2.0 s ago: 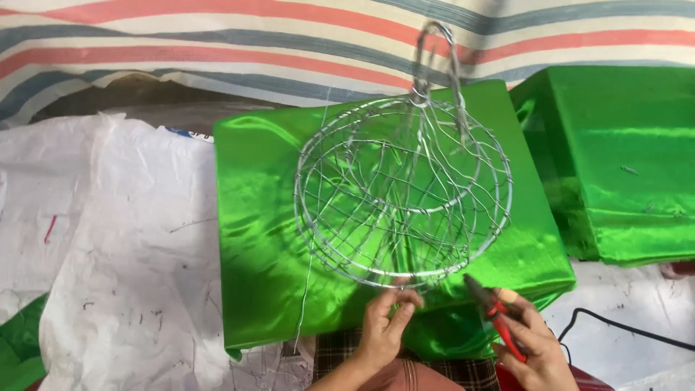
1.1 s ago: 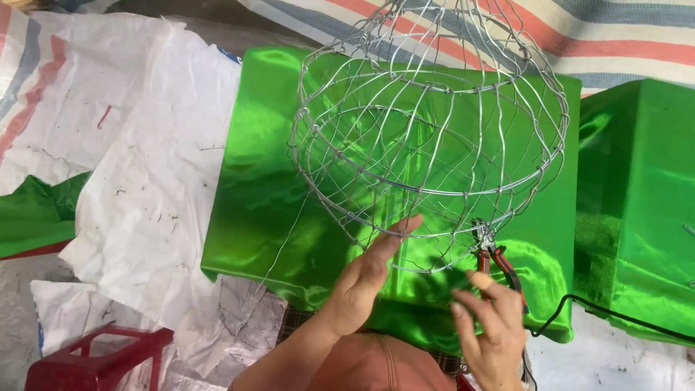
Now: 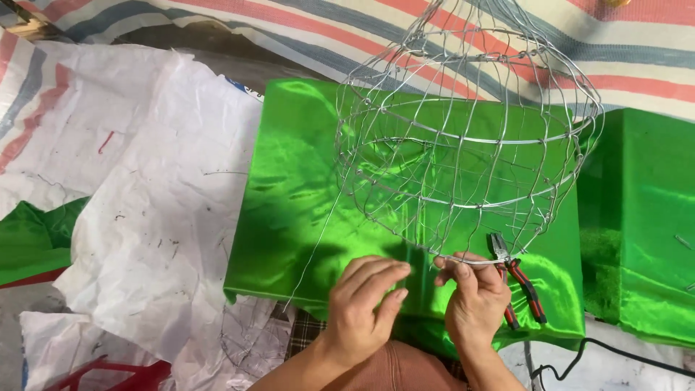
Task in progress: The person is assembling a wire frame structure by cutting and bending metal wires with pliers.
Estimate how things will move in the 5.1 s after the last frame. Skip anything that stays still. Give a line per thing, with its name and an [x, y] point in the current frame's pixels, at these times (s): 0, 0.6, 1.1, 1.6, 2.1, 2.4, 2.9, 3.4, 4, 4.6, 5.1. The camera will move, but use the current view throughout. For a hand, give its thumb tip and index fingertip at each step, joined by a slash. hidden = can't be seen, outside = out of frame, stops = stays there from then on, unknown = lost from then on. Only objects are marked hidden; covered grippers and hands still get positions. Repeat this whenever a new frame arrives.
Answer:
silver wire cage frame: [467, 136] [469, 134] [468, 133] [469, 133] [470, 133] [474, 128] [475, 131] [474, 132] [469, 119] [445, 168] [435, 181]
red and black pliers: [513, 276] [513, 276] [513, 276] [513, 276] [513, 276] [513, 276] [513, 276] [513, 276] [503, 275] [512, 313] [458, 365]
left hand: [405, 288]/[407, 270] [464, 254]/[481, 235] [488, 196]/[502, 191] [491, 227]/[516, 204] [444, 250]/[442, 250] [445, 237]/[445, 243] [449, 239]/[445, 243] [460, 261]/[436, 249] [448, 252]/[449, 247] [423, 304]/[420, 295] [416, 303]/[417, 301]
right hand: [459, 261]/[458, 257] [472, 254]/[462, 263] [468, 254]/[467, 264] [467, 263]/[456, 262] [466, 277]/[445, 271] [455, 286]/[482, 248] [445, 255]/[468, 254] [449, 257]/[459, 256] [495, 284]/[518, 285] [522, 336]/[523, 344] outside

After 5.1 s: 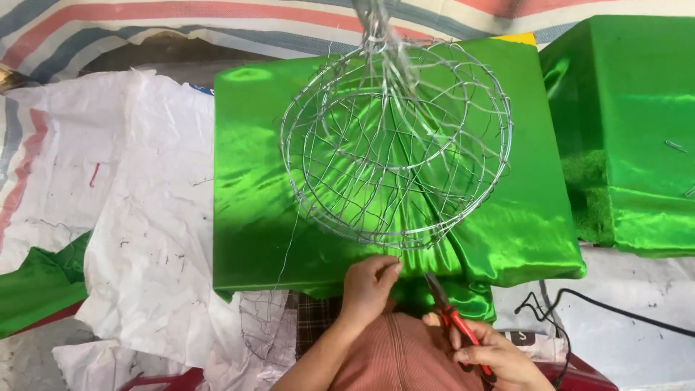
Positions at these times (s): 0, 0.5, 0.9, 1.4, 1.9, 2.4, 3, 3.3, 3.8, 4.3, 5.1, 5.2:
silver wire cage frame: [395, 139] [403, 132] [401, 134] [396, 133] [390, 136] [386, 136] [387, 135] [393, 140] [396, 121] [379, 95] [394, 85] [396, 83]
red and black pliers: [451, 317] [426, 321] [424, 318] [422, 315] [421, 311] [424, 307] [421, 312] [422, 315] [451, 302] [504, 160] [482, 198] [481, 195]
left hand: [399, 265]/[402, 263] [402, 263]/[409, 268] [400, 263]/[404, 271] [393, 264]/[395, 273] [387, 265]/[392, 270] [385, 266]/[389, 273] [388, 266]/[389, 279] [392, 271]/[391, 285] [390, 259]/[388, 273] [362, 233]/[368, 251] [383, 227]/[393, 228] [386, 224]/[398, 227]
right hand: [453, 359]/[459, 351] [443, 356]/[421, 353] [450, 357]/[414, 340] [445, 351]/[417, 335] [445, 346]/[424, 339] [438, 340]/[399, 310] [437, 358]/[421, 356] [441, 354]/[424, 353] [470, 346]/[445, 302] [484, 181]/[507, 170] [472, 230]/[489, 210] [469, 225]/[483, 206]

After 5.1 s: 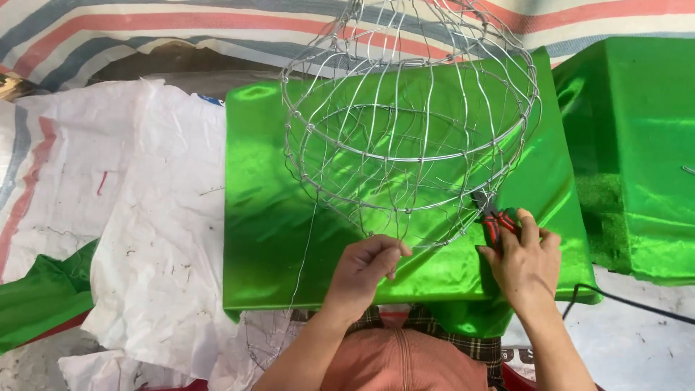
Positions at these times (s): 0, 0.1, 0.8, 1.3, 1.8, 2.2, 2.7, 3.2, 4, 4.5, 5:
silver wire cage frame: [410, 111] [413, 110] [400, 103] [403, 102] [416, 99] [401, 87] [398, 94] [400, 96] [411, 89] [410, 94] [406, 98]
left hand: [397, 253]/[407, 255] [401, 251]/[413, 254] [403, 246]/[398, 240] [382, 254]/[382, 259] [379, 240]/[390, 198] [392, 211]/[395, 181] [400, 249]/[400, 206] [399, 230]/[383, 238] [378, 227]/[378, 222] [381, 229]/[379, 240] [384, 227]/[381, 235]
right hand: [484, 251]/[501, 231] [482, 248]/[497, 230] [416, 240]/[421, 246] [411, 235]/[413, 242] [408, 237]/[416, 234] [403, 222]/[425, 177] [408, 224]/[397, 179] [405, 222]/[394, 195] [396, 212]/[384, 178] [404, 217]/[379, 177] [410, 204]/[378, 179]

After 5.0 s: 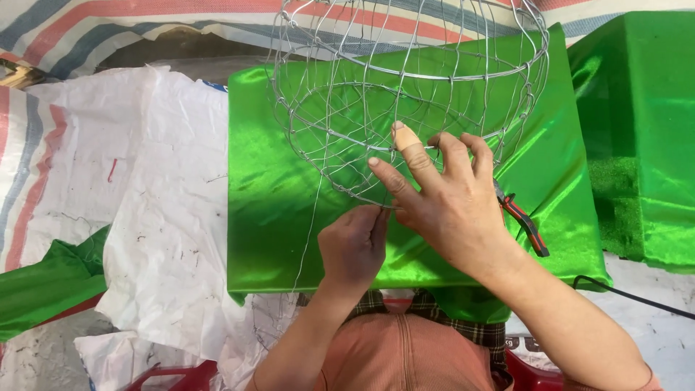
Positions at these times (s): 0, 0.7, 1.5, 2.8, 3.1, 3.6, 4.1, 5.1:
silver wire cage frame: [408, 76] [410, 89] [412, 118] [412, 120] [418, 114] [420, 120] [407, 117] [410, 121]
red and black pliers: [518, 216] [518, 216] [518, 216] [518, 216] [518, 216] [518, 216] [518, 216] [548, 292]
left hand: [385, 211]/[383, 220] [429, 187]/[419, 173] [412, 234]/[433, 218] [356, 216]/[366, 218] [365, 208]/[383, 187] [393, 147]/[373, 113] [384, 147]/[375, 121] [398, 256]/[402, 232]
right hand: [412, 188]/[379, 161] [419, 220]/[420, 223] [418, 253]/[417, 248] [429, 240]/[438, 224] [428, 240]/[436, 219] [416, 246]/[436, 223] [446, 251]/[453, 228] [532, 337]/[527, 285]

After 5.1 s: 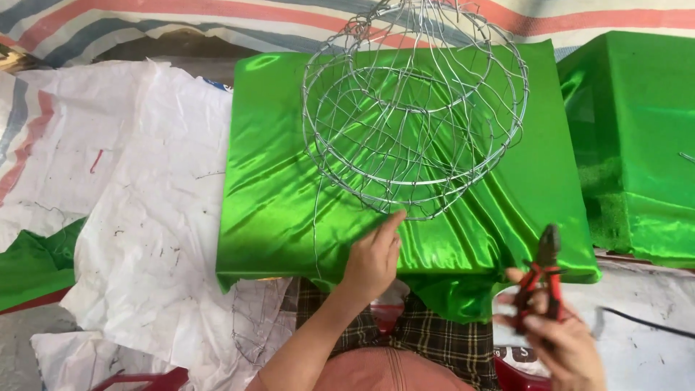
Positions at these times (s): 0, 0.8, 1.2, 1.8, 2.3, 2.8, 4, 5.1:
red and black pliers: [542, 277] [529, 174] [508, 249] [413, 283] [415, 278] [418, 266] [418, 261] [426, 279]
left hand: [397, 237]/[402, 212] [386, 217]/[387, 223] [388, 214]/[389, 223] [386, 230]/[392, 213] [398, 224]/[394, 213] [394, 221]/[396, 210] [388, 223]/[396, 213] [391, 226]/[400, 207]
right hand: [527, 323]/[520, 274] [528, 188]/[519, 167] [500, 311]/[498, 239] [424, 328]/[390, 280] [429, 328]/[397, 281] [439, 313]/[402, 267] [457, 282]/[409, 248] [424, 344]/[397, 287]

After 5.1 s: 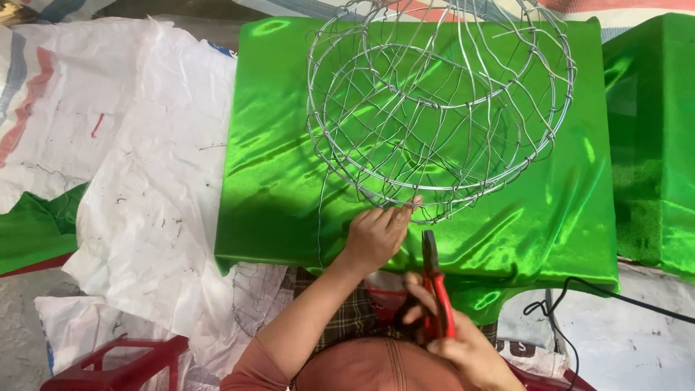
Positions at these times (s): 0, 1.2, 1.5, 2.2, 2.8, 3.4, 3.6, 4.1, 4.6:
red and black pliers: [435, 282] [423, 283] [418, 271] [418, 259] [415, 259] [419, 258] [421, 256] [425, 258] [439, 292]
left hand: [401, 219]/[413, 201] [422, 287]/[418, 263] [412, 269]/[406, 243] [418, 257]/[410, 260] [415, 256]/[405, 250] [393, 225]/[399, 212] [397, 224]/[397, 214] [402, 222]/[398, 211] [419, 230]/[412, 214]
right hand: [428, 351]/[403, 286] [446, 344]/[421, 287] [446, 320]/[415, 277] [450, 289]/[423, 275] [441, 290]/[424, 281] [448, 277]/[419, 282] [452, 270]/[426, 285] [446, 284]/[433, 295] [441, 350]/[418, 323]

